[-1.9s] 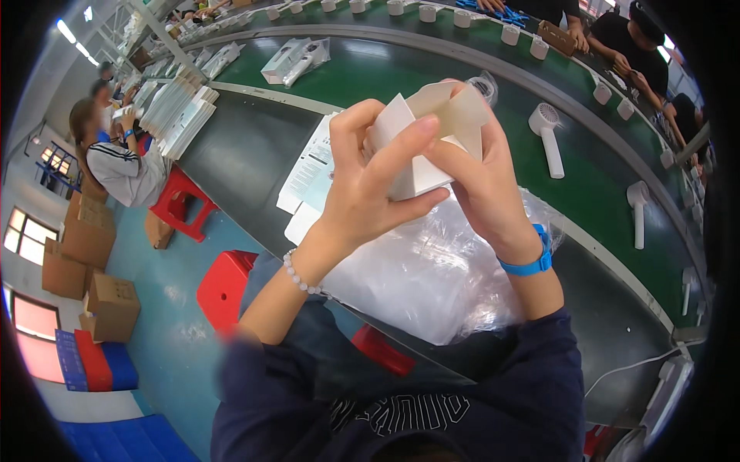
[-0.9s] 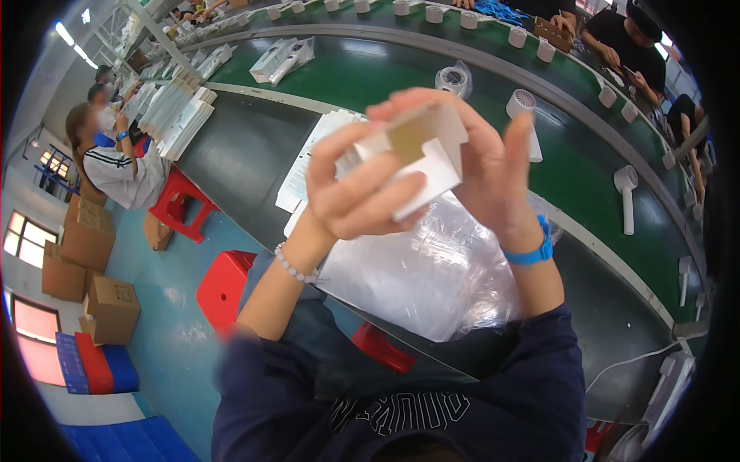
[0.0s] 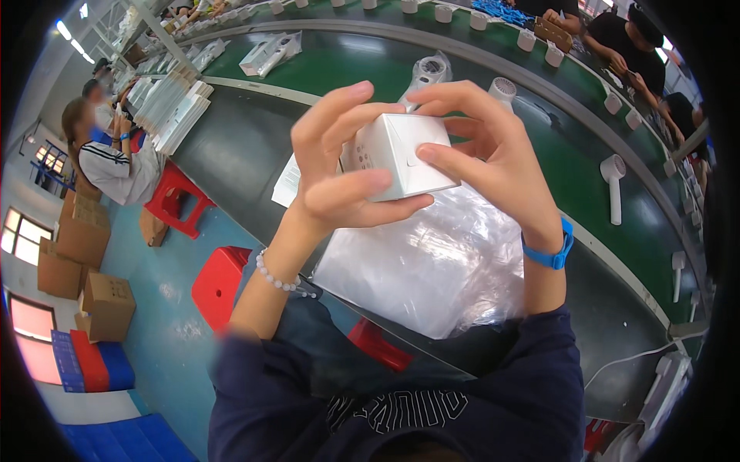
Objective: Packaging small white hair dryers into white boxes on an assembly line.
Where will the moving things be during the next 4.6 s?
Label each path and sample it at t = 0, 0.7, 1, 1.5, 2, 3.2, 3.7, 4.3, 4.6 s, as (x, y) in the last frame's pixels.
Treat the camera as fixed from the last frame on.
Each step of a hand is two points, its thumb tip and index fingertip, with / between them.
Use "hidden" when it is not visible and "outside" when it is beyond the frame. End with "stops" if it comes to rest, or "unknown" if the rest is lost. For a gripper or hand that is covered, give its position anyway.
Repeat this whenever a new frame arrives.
white cardboard box: (405, 156) (440, 146) (401, 47) (300, 77) stops
small white hair dryer: (503, 92) (503, 92) (503, 92) (477, 91) (504, 123) (620, 235) (619, 320) (590, 292) (608, 309)
left hand: (427, 186)/(376, 163) (410, 173)/(413, 129) (347, 81)/(366, 44) (366, 95)/(376, 59) (475, 353)/(501, 333) (524, 301)/(528, 286) (521, 283)/(532, 267) (527, 274)/(551, 249) (512, 251)/(541, 220)
right hand: (429, 152)/(415, 119) (450, 144)/(433, 107) (486, 57)/(488, 35) (477, 77)/(494, 55) (500, 111)/(506, 87) (650, 234)/(644, 201) (655, 295)/(647, 229) (614, 267)/(619, 227) (639, 291)/(638, 248)

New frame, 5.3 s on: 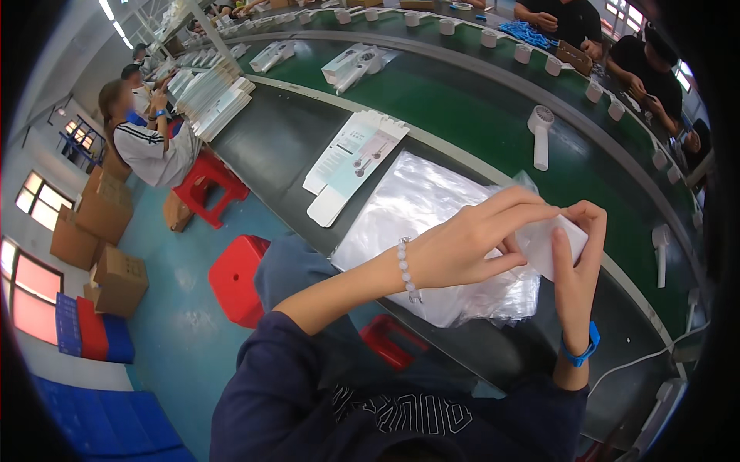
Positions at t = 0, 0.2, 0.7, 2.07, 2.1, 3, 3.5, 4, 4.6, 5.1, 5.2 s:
small white hair dryer: (549, 245) (539, 240) (531, 233) (450, 115) stops
small white hair dryer: (540, 129) (540, 129) (540, 129) (502, 117) (501, 116) (510, 157) (591, 294) (564, 323) (537, 293) (528, 282) (536, 255)
clear plastic bag: (509, 237) (504, 235) (523, 228) (450, 117) stops
clear plastic bag: hidden hidden hidden hidden hidden (492, 257) (497, 259) (501, 256) (511, 270) (511, 282) (515, 262)
left hand: (516, 263)/(556, 219) (507, 258)/(548, 210) (510, 254)/(554, 204) (488, 332)/(503, 316) (488, 331)/(506, 314) (479, 299)/(488, 293) (497, 303)/(500, 298) (493, 288)/(517, 272) (503, 310)/(539, 274) (515, 293)/(547, 245) (502, 239)/(525, 200)
right hand: (559, 232)/(568, 211) (543, 251)/(555, 216) (521, 247)/(552, 206) (496, 111)/(504, 91) (499, 107)/(508, 86) (556, 131)/(534, 132) (618, 328)/(614, 261) (584, 341)/(591, 296) (528, 307)/(561, 270) (497, 306)/(549, 253) (516, 276)/(554, 237)

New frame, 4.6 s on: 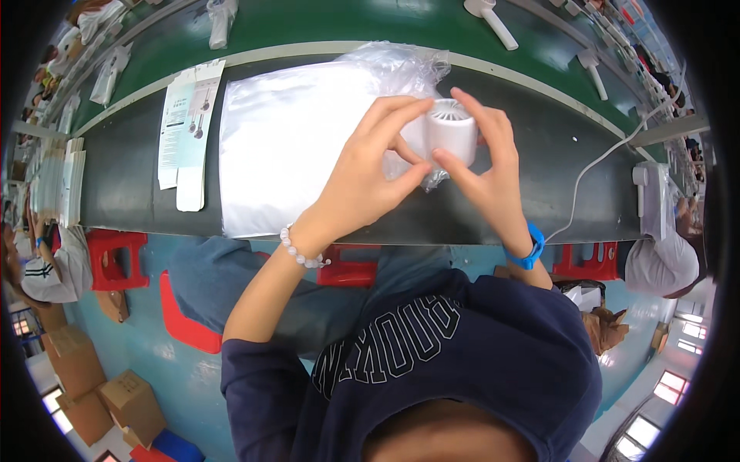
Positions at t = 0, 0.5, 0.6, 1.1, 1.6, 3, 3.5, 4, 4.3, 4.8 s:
white cardboard box: hidden hidden (175, 137) (195, 113) (174, 46) (150, 17) (110, 73) (138, 48) (176, 55) (149, 54)
small white hair dryer: (449, 133) (419, 125) (407, 91) outside (234, 10) stops
clear plastic bag: (405, 127) (403, 138) (392, 114) outside (236, 9) stops
left hand: (421, 169)/(436, 110) (420, 142)/(424, 70) (364, 93)/(369, 40) (224, 122)/(177, 104) (219, 89)/(157, 44) (298, 113)/(240, 54) (301, 120)/(294, 83) (278, 119)/(254, 107) (277, 118)/(247, 84) (281, 126)/(252, 80)
right hand: (448, 152)/(461, 95) (412, 169)/(434, 81) (412, 128)/(430, 62) outside outside outside (283, 58)/outside outside (263, 67)/(246, 26) (275, 30)/(279, 19)

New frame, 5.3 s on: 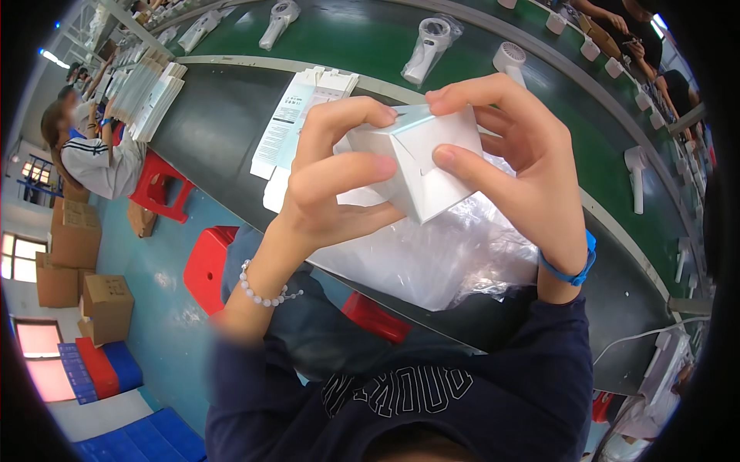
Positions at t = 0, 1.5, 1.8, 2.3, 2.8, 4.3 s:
white cardboard box: (419, 159) (375, 28) (257, 19) stops
small white hair dryer: (510, 61) (501, 65) (512, 91) (601, 189) (645, 249) (568, 255)
clear plastic bag: hidden hidden hidden (493, 240) (496, 235) (523, 240)
left hand: (413, 197)/(396, 165) (387, 52)/(385, 23) (471, 350)/(479, 345) (488, 297)/(518, 285) (489, 267)/(493, 264) (526, 287)/(558, 222)
right hand: (448, 159)/(441, 108) (517, 37)/(508, 42) (531, 65)/(508, 76) (614, 194)/(612, 137) (657, 294)/(659, 206) (560, 275)/(583, 229)

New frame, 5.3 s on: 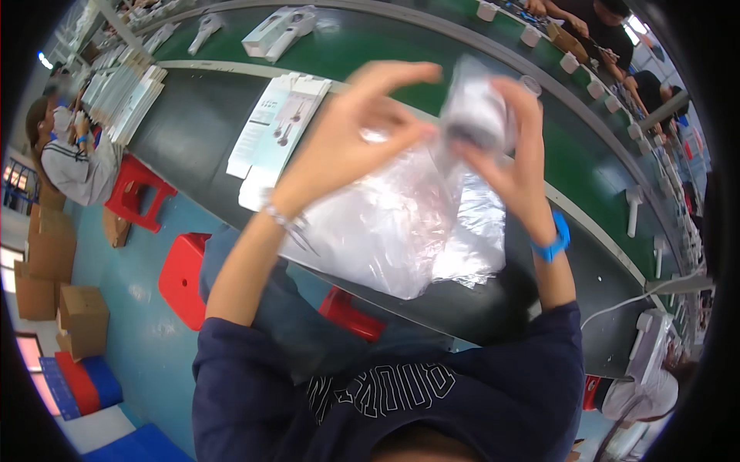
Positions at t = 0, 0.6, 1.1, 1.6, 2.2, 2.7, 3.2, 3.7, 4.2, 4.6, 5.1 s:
white cardboard box: (281, 129) (285, 128) (332, 75) (399, 83) (449, 92) (454, 139) (437, 144) (423, 150) (426, 141) (427, 133) (310, 25)
small white hair dryer: (476, 113) (472, 78) (376, 34) stops
small white hair dryer: (530, 87) (530, 87) (530, 87) (530, 87) (530, 87) (530, 87) (530, 87) (530, 87) (530, 87) (530, 87) (422, 45)
clear plastic bag: (468, 125) (471, 82) (375, 37) stops
left hand: (417, 139)/(426, 77) (298, 146)/(263, 94) (324, 123)/(296, 41) (359, 124)/(364, 83) (418, 163)/(389, 65) (422, 189)/(461, 150) (407, 182)/(417, 156) (404, 174)/(415, 143) (404, 179)/(381, 142) (393, 159)/(407, 95) (301, 50)/(307, 24)
right hand: (460, 147)/(488, 86) (480, 55)/(493, 57) (450, 64)/(462, 29) (430, 90)/(474, 31) (483, 91)/(471, 53) (522, 121)/(475, 55) (546, 104)/(433, 46) (451, 145)/(452, 99) (447, 140)/(443, 102) (464, 134)/(435, 97) (418, 35)/(435, 18)

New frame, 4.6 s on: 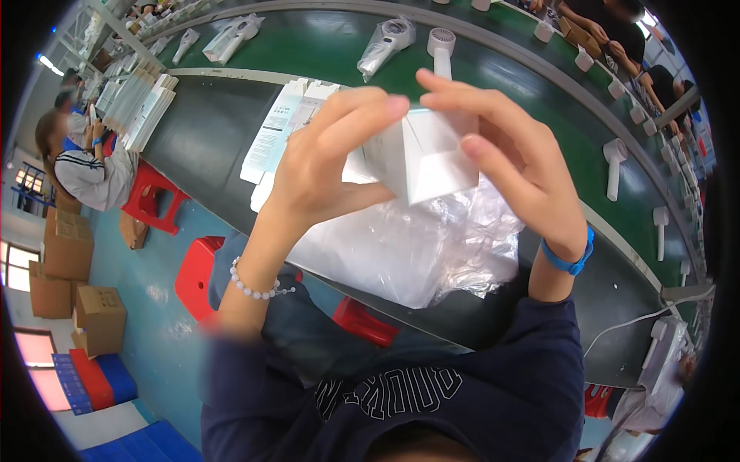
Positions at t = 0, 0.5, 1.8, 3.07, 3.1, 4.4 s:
white cardboard box: (422, 152) (316, 31) (359, 94) stops
small white hair dryer: (442, 50) (432, 46) hidden (601, 225) (605, 225) (525, 262)
clear plastic bag: hidden hidden (460, 232) (466, 240) (467, 240) (492, 248)
left hand: (398, 171)/(405, 108) (309, 56)/(313, 30) (452, 286)/(466, 264) (450, 283)/(451, 280) (450, 281)/(450, 279) (485, 272)/(510, 247)
right hand: (468, 146)/(436, 107) (427, 36)/(443, 17) (513, 98)/(490, 77) (600, 242)/(620, 174) (601, 242)/(622, 175) (531, 285)/(538, 231)

